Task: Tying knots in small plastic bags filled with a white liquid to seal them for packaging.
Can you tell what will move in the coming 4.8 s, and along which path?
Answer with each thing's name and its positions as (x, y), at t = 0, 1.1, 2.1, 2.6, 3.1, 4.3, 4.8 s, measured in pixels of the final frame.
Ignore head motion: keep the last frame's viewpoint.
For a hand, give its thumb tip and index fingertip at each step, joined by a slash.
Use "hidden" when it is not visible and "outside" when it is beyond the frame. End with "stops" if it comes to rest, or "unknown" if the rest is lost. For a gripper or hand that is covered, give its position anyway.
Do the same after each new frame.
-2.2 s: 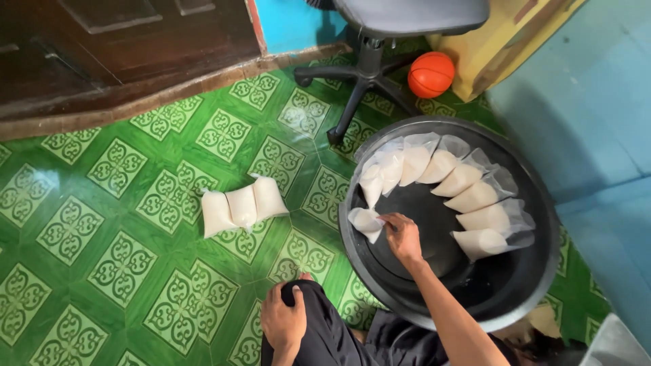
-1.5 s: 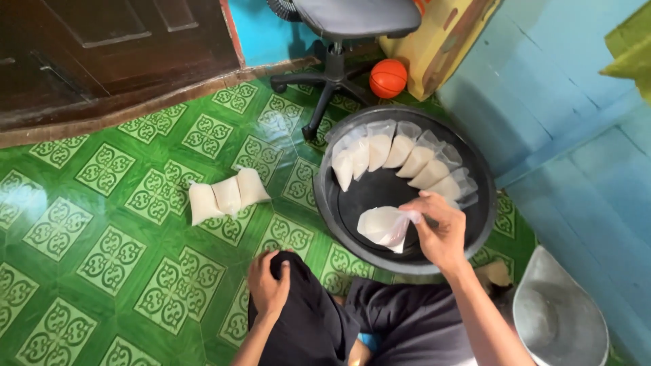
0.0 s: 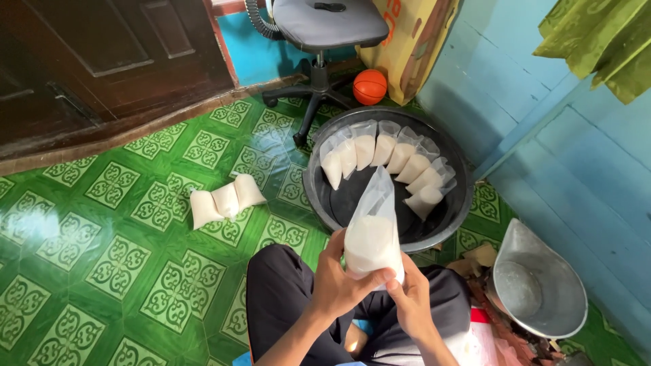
small plastic bag with white contents: (373, 236) (362, 245) (365, 273) (368, 273) (365, 270) (358, 267) (344, 263)
left hand: (392, 279)/(370, 233) (377, 281)/(367, 231) (379, 301)/(375, 252) (382, 303)/(376, 257) (380, 299)/(371, 253) (366, 291)/(365, 261) (365, 287)/(357, 258)
right hand: (386, 279)/(382, 249) (362, 295)/(363, 263) (377, 254)/(372, 248) (396, 253)/(373, 227) (382, 255)/(371, 225) (395, 265)/(392, 253) (345, 249)/(379, 183)

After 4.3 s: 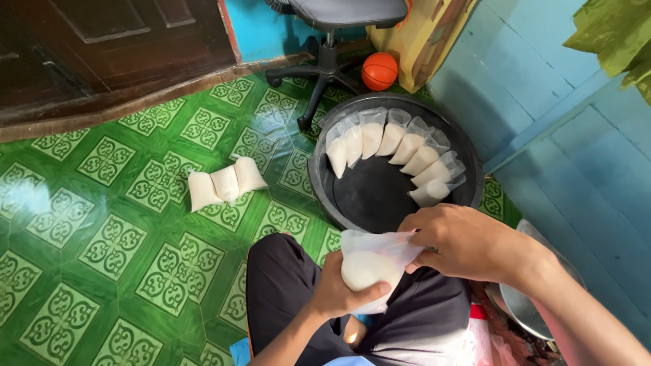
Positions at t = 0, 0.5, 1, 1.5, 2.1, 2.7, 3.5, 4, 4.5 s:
small plastic bag with white contents: (373, 265) (361, 262) (359, 265) (369, 271) (384, 275) (373, 244) (370, 232) (384, 261) (374, 255)
left hand: (381, 290)/(379, 258) (380, 287)/(373, 255) (382, 287)/(375, 260) (386, 298)/(378, 268) (397, 305)/(390, 274) (385, 270)/(375, 248) (389, 273)/(371, 220) (378, 307)/(383, 233) (379, 281)/(378, 251)
right hand: (414, 266)/(411, 253) (367, 250)/(405, 180) (374, 221)/(392, 244) (378, 220)/(408, 246) (390, 228)/(430, 243) (497, 235)/(447, 173) (387, 307)/(364, 283) unknown

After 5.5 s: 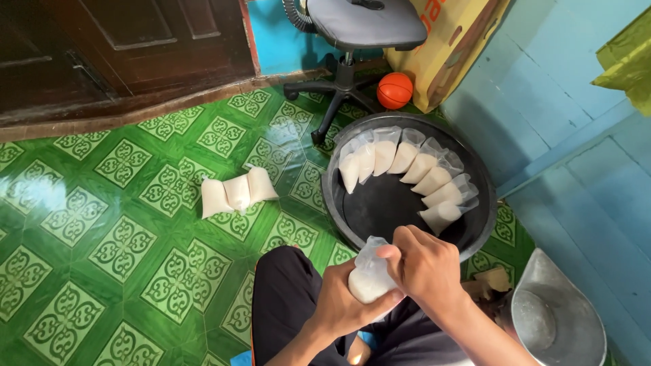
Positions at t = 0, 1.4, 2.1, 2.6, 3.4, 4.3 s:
small plastic bag with white contents: (371, 274) (371, 263) (392, 258) (393, 252) (399, 249) (413, 253)
left hand: (396, 296)/(384, 276) (381, 288)/(368, 264) (385, 286)/(358, 225) (315, 302)/(288, 268) (307, 272)/(292, 251) (436, 285)/(411, 244)
right hand: (378, 240)/(403, 252) (449, 302)/(456, 203) (402, 274)/(387, 263) (418, 267)/(394, 262) (426, 265)/(406, 248) (443, 283)/(433, 244)

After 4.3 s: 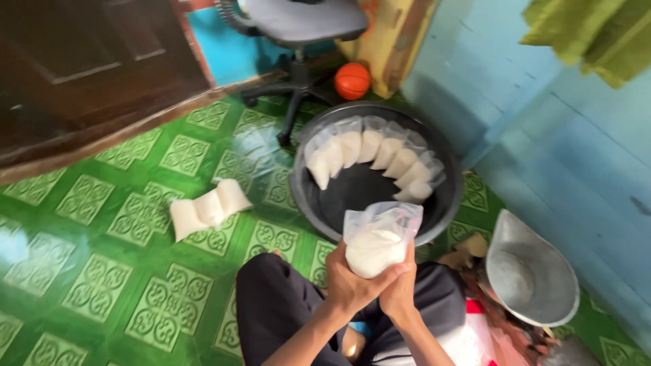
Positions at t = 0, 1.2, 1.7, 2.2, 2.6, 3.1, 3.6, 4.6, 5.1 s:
small plastic bag with white contents: (377, 242) (394, 252) (356, 258) (265, 269) (255, 283) (261, 287) (249, 290) (238, 291) (245, 298)
left hand: (401, 268)/(373, 234) (415, 277)/(395, 248) (374, 280)/(355, 251) (283, 280)/(262, 259) (272, 290)/(256, 273) (285, 294)/(261, 273) (258, 305)/(238, 272) (215, 290)/(219, 286) (264, 299)/(256, 243)
right hand: (409, 265)/(399, 230) (412, 271)/(433, 270) (406, 290)/(433, 271) (374, 332)/(395, 302) (291, 291)/(283, 257) (281, 283)/(285, 279) (272, 285)/(284, 283) (265, 271)/(270, 272) (269, 272)/(273, 269)

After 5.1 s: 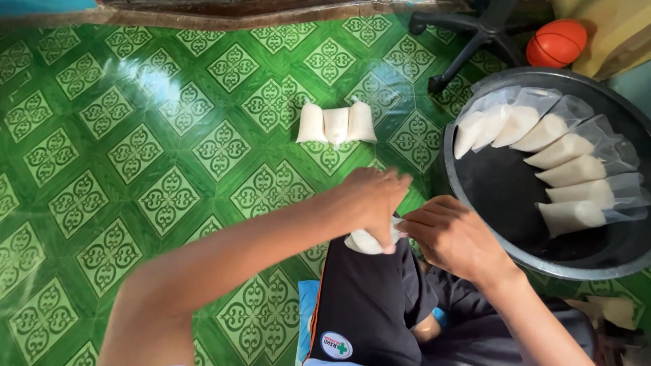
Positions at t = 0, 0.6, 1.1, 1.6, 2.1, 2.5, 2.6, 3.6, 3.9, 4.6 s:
small plastic bag with white contents: (366, 240) (382, 234) (380, 231) (382, 233) (376, 238) (381, 240) (382, 239) (380, 237) (383, 233) (377, 232)
left hand: (387, 252)/(396, 189) (366, 242)/(354, 224) (369, 222)/(361, 219) (364, 220)/(360, 218) (368, 223)/(364, 219) (365, 217)/(365, 217) (361, 228)/(364, 215) (376, 225)/(368, 217) (369, 225)/(363, 220) (370, 227)/(364, 229)
right hand: (405, 229)/(410, 228) (403, 232)/(405, 233) (403, 229)/(405, 231) (412, 225)/(409, 220) (383, 236)/(389, 220) (395, 238)/(397, 242) (396, 233)/(401, 218) (395, 227)/(408, 240) (402, 226)/(410, 238) (397, 217)/(403, 228)

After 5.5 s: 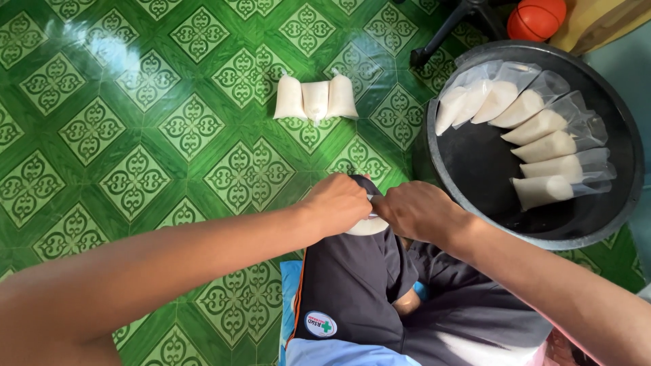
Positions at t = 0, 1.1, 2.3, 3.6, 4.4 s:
left hand: (362, 206)/(349, 213) (353, 215)/(343, 221) (362, 219)/(353, 229) (355, 220)/(349, 231) (360, 203)/(358, 225)
right hand: (387, 204)/(390, 210) (373, 223)/(407, 239) (375, 220)/(378, 233) (371, 221)/(376, 237) (377, 205)/(375, 224)

